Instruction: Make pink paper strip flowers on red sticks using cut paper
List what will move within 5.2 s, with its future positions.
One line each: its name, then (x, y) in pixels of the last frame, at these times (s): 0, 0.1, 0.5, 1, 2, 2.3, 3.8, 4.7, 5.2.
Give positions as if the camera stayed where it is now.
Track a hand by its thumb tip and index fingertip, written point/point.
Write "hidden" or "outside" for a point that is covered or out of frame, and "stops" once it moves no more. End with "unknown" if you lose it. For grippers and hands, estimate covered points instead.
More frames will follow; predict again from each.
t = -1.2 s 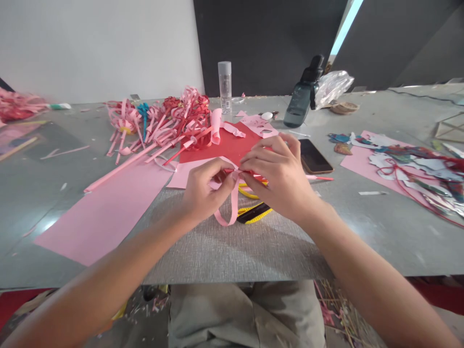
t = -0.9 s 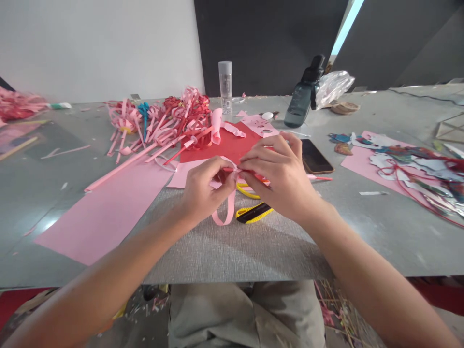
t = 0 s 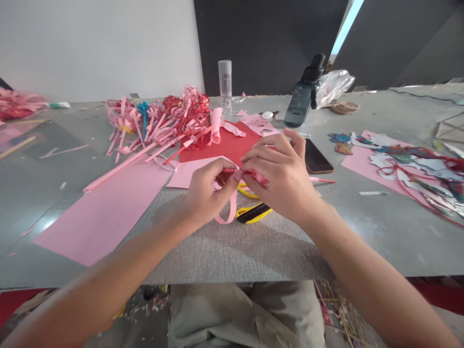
pink paper strip: (233, 206) (232, 206) (233, 206) (234, 205) (233, 203) (231, 203) (235, 174) (234, 177) (235, 171)

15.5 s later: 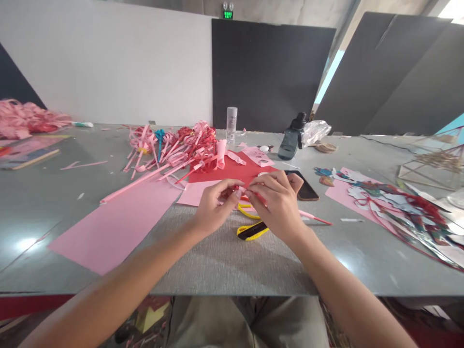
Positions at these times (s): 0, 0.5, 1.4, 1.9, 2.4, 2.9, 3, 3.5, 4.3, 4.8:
pink paper strip: (239, 193) (234, 210) (235, 210) (235, 210) (236, 211) (238, 213) (240, 215) (243, 208) (238, 208) (239, 206)
left hand: (243, 191)/(244, 187) (244, 190)/(246, 190) (246, 191)/(243, 198) (245, 191)/(246, 193) (246, 191)/(247, 195) (247, 191)/(244, 200) (246, 191)/(244, 200) (245, 192)/(247, 191) (246, 191)/(244, 190) (245, 194)/(243, 188)

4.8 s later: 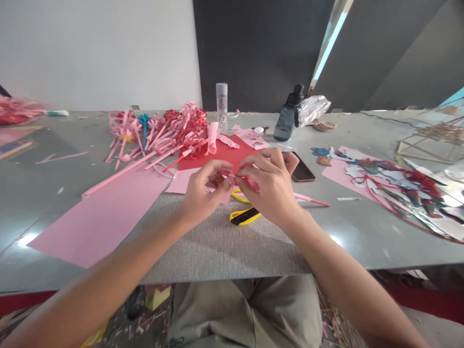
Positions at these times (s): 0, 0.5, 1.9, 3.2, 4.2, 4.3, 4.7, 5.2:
pink paper strip: (228, 191) (230, 190) (234, 184) (234, 182) stops

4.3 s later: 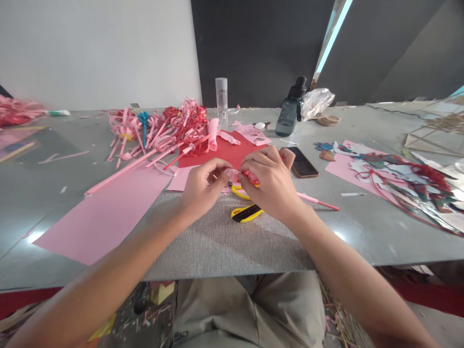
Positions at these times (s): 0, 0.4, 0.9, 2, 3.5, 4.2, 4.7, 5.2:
red stick with pink paper loops: (255, 182) (255, 182) (254, 182) (257, 183) (298, 179) stops
left hand: (235, 171)/(233, 173) (234, 171)/(233, 172) (235, 172)/(234, 173) (235, 175)/(234, 176) (237, 175)/(229, 175) (241, 179)/(233, 174) stops
right hand: (241, 173)/(241, 177) (241, 173)/(239, 177) (240, 174)/(239, 180) (244, 176)/(245, 181) (231, 175)/(230, 173) (236, 174)/(238, 174) (239, 177)/(240, 177) (239, 177)/(246, 171)

